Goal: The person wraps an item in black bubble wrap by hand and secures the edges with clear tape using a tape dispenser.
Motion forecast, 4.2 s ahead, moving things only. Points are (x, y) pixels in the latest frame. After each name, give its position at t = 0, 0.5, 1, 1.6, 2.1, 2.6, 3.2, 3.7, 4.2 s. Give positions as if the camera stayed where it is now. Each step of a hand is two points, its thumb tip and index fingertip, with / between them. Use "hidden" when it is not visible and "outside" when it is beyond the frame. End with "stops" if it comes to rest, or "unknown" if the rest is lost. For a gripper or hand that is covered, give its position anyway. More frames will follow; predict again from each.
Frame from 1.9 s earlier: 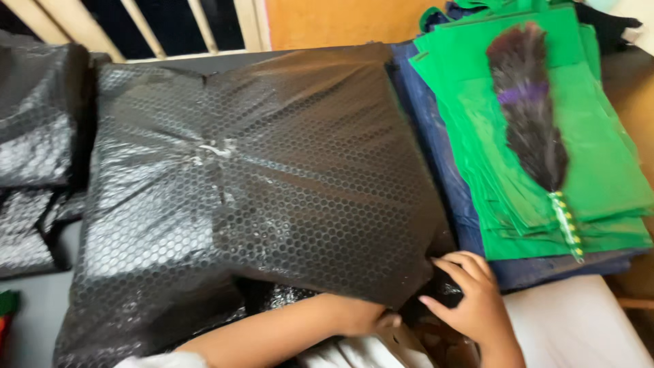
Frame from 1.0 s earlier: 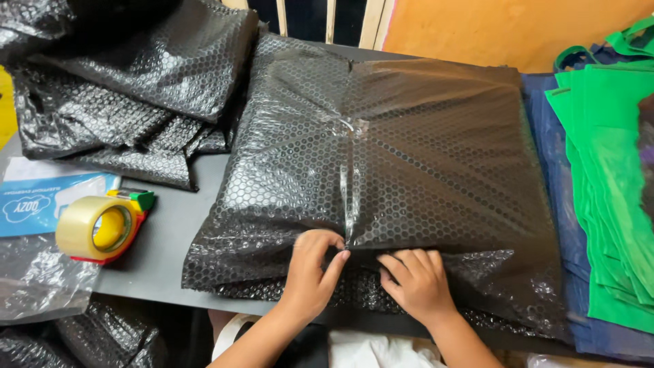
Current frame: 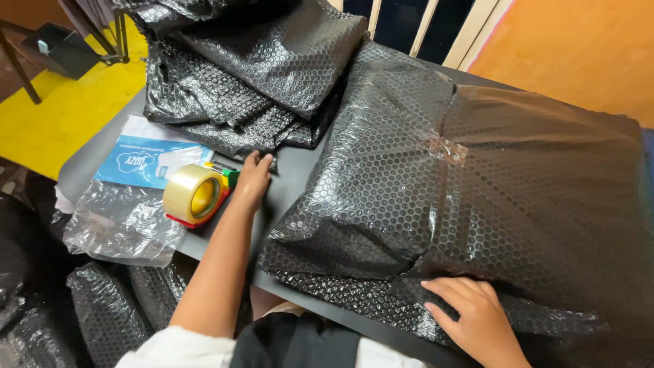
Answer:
yellow tape dispenser with clear tape roll: (198, 193) (198, 193) (198, 193) (202, 200) (263, 279) (300, 287) (306, 293) (296, 290) (321, 292)
pile of folded black bubble wrap sheets: (250, 77) (245, 62) (243, 85) stops
left hand: (268, 155)/(257, 151) (260, 123)/(246, 122) (264, 149)/(240, 130) (201, 221)/(178, 203) (243, 294)/(222, 281) (288, 303)/(274, 280) (292, 302)/(278, 287) (285, 300)/(268, 287) (317, 349)/(301, 296)
right hand: (428, 305)/(423, 286) (430, 308)/(425, 290) (433, 309)/(427, 288) (404, 313)/(394, 293) (353, 263)/(337, 240) (358, 274)/(351, 256) (363, 268)/(363, 273) (354, 269)/(357, 277) (358, 280)/(373, 253)

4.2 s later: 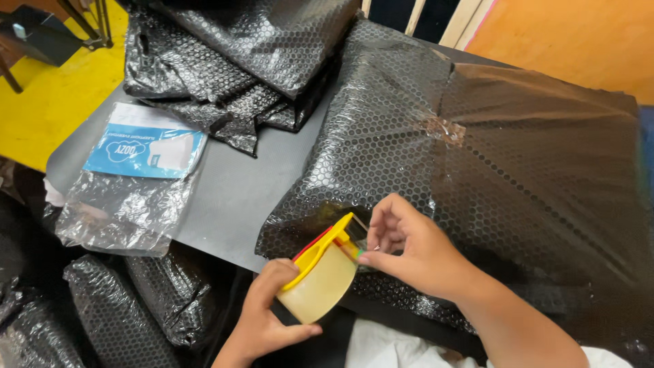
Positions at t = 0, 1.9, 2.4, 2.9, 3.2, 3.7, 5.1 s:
yellow tape dispenser with clear tape roll: (322, 274) hidden hidden hidden (172, 320) (260, 303) (294, 319)
strip of clear tape: hidden (308, 244) (179, 261) (182, 258) (188, 251) stops
right hand: (359, 261)/(375, 233) (299, 232)/(316, 198) (184, 246)/(183, 223) (188, 245)/(200, 204) (188, 212)/(168, 214) (293, 261)/(276, 250) (350, 315)/(353, 298)

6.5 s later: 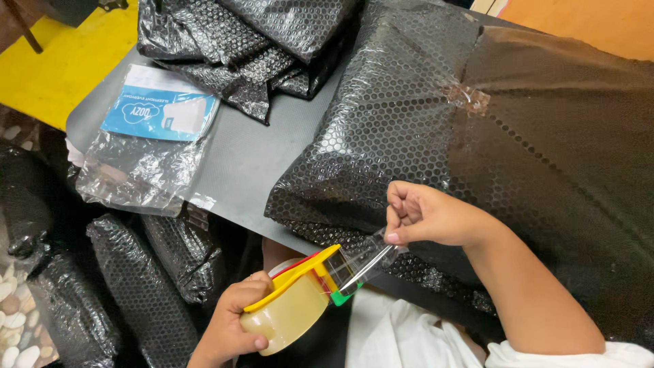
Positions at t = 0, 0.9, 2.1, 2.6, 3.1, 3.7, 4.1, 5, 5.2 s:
yellow tape dispenser with clear tape roll: (293, 300) (260, 303) (226, 330) (183, 336) (125, 346) (200, 316) (271, 309) (290, 309) (295, 314)
strip of clear tape: (368, 259) (330, 254) (282, 269) (217, 233) (229, 226) stops
left hand: (263, 342)/(255, 321) (252, 356)/(233, 339) (194, 335)/(188, 347) unknown
right hand: (389, 240)/(403, 212) (345, 233)/(360, 206) (282, 258)/(288, 231) (222, 224)/(212, 207) (228, 220)/(226, 188) (237, 231)/(211, 224) (318, 267)/(299, 260) (339, 299)/(348, 271) (346, 293)/(360, 264)

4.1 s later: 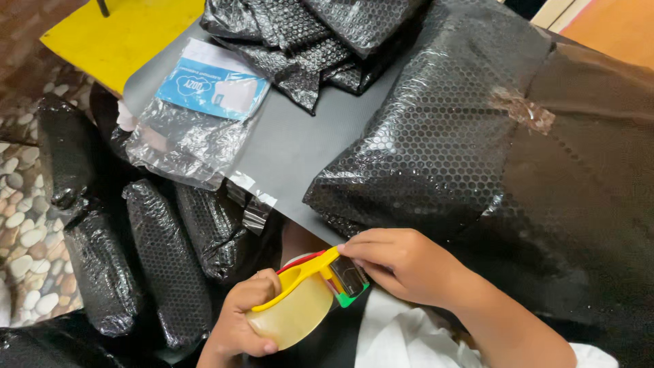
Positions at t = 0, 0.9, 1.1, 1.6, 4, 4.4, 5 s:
yellow tape dispenser with clear tape roll: (302, 296) (320, 299) (324, 305) (317, 305) (197, 314) (212, 301) (306, 299)
strip of clear tape: hidden hidden (381, 293) (408, 290) (287, 229) (289, 220) (289, 220)
left hand: (274, 345)/(257, 318) (307, 359)/(280, 320) (319, 367)/(288, 324) (308, 364)/(277, 328) outside (168, 349)/(189, 297) (269, 337)/(263, 317)
right hand: (359, 262)/(340, 252) (372, 298)/(386, 271) (378, 293)/(397, 266) (427, 276)/(462, 250) (287, 218)/(290, 188) (293, 307)/(297, 281) (371, 265)/(352, 242)

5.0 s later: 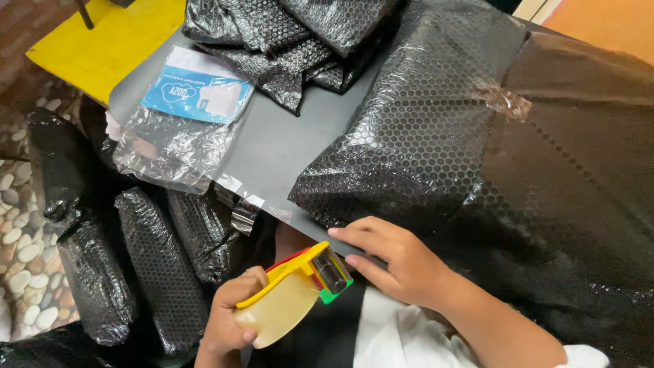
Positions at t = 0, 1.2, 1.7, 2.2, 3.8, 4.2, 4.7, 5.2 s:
yellow tape dispenser with clear tape roll: (290, 294) (341, 310) (322, 306) (304, 307) hidden (183, 328) (209, 323) (227, 311)
strip of clear tape: hidden hidden hidden (347, 291) (303, 254) (297, 243) (307, 243) (313, 247)
left hand: (251, 332)/(249, 314) (318, 340)/(291, 313) (319, 342)/(283, 323) (303, 350)/(283, 322) unknown
right hand: (352, 256)/(333, 235) (397, 299)/(393, 290) (383, 297)/(381, 302) (352, 296)/(368, 276) (304, 249)/(310, 233) (306, 240)/(301, 222) (310, 239)/(306, 207) (308, 246)/(322, 204)

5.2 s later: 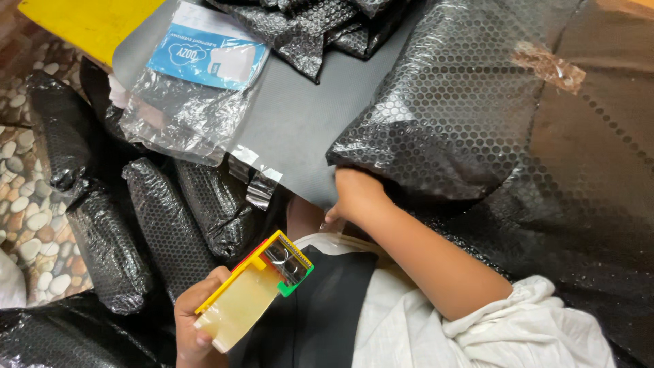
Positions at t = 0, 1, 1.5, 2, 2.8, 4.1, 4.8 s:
yellow tape dispenser with clear tape roll: (251, 291) (318, 280) (342, 285) (350, 287) (363, 288) (335, 302) (294, 296)
strip of clear tape: hidden hidden hidden hidden (414, 279) (398, 260) (370, 248)
left hand: (205, 334)/(236, 307) (284, 315)/(271, 299) (317, 318)/(290, 297) (338, 320)/(301, 299) (362, 344)/(330, 305) (295, 340)/(280, 316) (269, 339)/(250, 318)
right hand: (327, 224)/(342, 181) (380, 250)/(361, 241) (392, 253)/(389, 251) (400, 263)/(403, 269) (411, 291)/(430, 267) (415, 256)/(431, 233) (387, 237)/(412, 217)

